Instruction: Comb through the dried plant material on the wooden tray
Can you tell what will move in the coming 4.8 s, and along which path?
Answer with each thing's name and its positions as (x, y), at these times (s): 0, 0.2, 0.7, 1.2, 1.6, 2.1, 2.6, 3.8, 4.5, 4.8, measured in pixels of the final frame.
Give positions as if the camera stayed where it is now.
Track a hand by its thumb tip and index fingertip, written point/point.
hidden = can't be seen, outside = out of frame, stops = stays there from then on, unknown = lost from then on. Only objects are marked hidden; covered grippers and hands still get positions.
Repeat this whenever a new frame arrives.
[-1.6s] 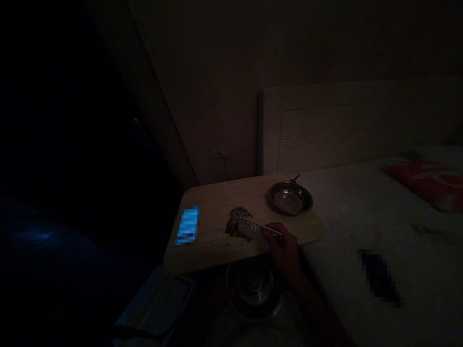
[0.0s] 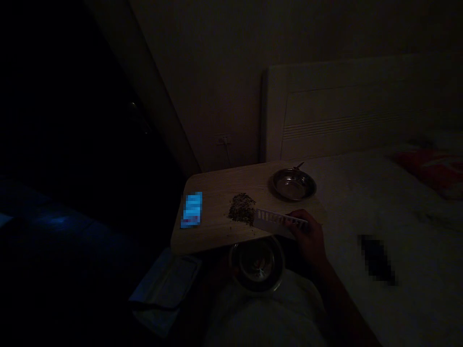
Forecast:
white slotted plastic comb: (279, 223) (275, 224) (276, 226) (282, 224) (273, 231) (258, 227) (249, 226) (246, 234) (254, 231) (286, 220)
deep steel bowl: (257, 263) (256, 264) (254, 265) (255, 265) (255, 265) (251, 266) (240, 263) stops
left hand: (237, 271)/(239, 246) (237, 270)/(239, 246) (237, 267)/(239, 248) (237, 270)/(242, 247) (236, 271)/(240, 248) (233, 275)/(233, 248) (224, 264)/(222, 249) (221, 260)/(225, 252) (224, 262)/(227, 253) (227, 257)/(230, 248)
right hand: (285, 220)/(287, 220) (282, 222)/(284, 222) (284, 222)/(286, 223) (290, 221)/(293, 222) (282, 226)/(286, 226) (266, 225)/(270, 226) (256, 224)/(257, 223) (254, 232)/(256, 233) (262, 229)/(265, 230) (295, 221)/(297, 223)

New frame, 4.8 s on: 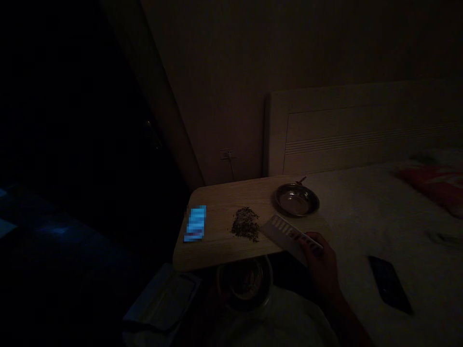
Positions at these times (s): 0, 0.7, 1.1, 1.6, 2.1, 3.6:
white slotted plastic comb: (291, 237) (287, 232) (275, 230) (269, 230) (269, 231) (264, 232)
deep steel bowl: (245, 280) (266, 287) (264, 286) (263, 285) (262, 286) (265, 280)
left hand: (231, 276)/(234, 266) (253, 293)/(247, 260) (249, 291)/(245, 260) stops
right hand: (300, 239)/(302, 241) (297, 237)/(296, 235) (284, 239)/(281, 234) (276, 240)/(273, 231) (277, 241)/(275, 231) (272, 245)/(271, 233)

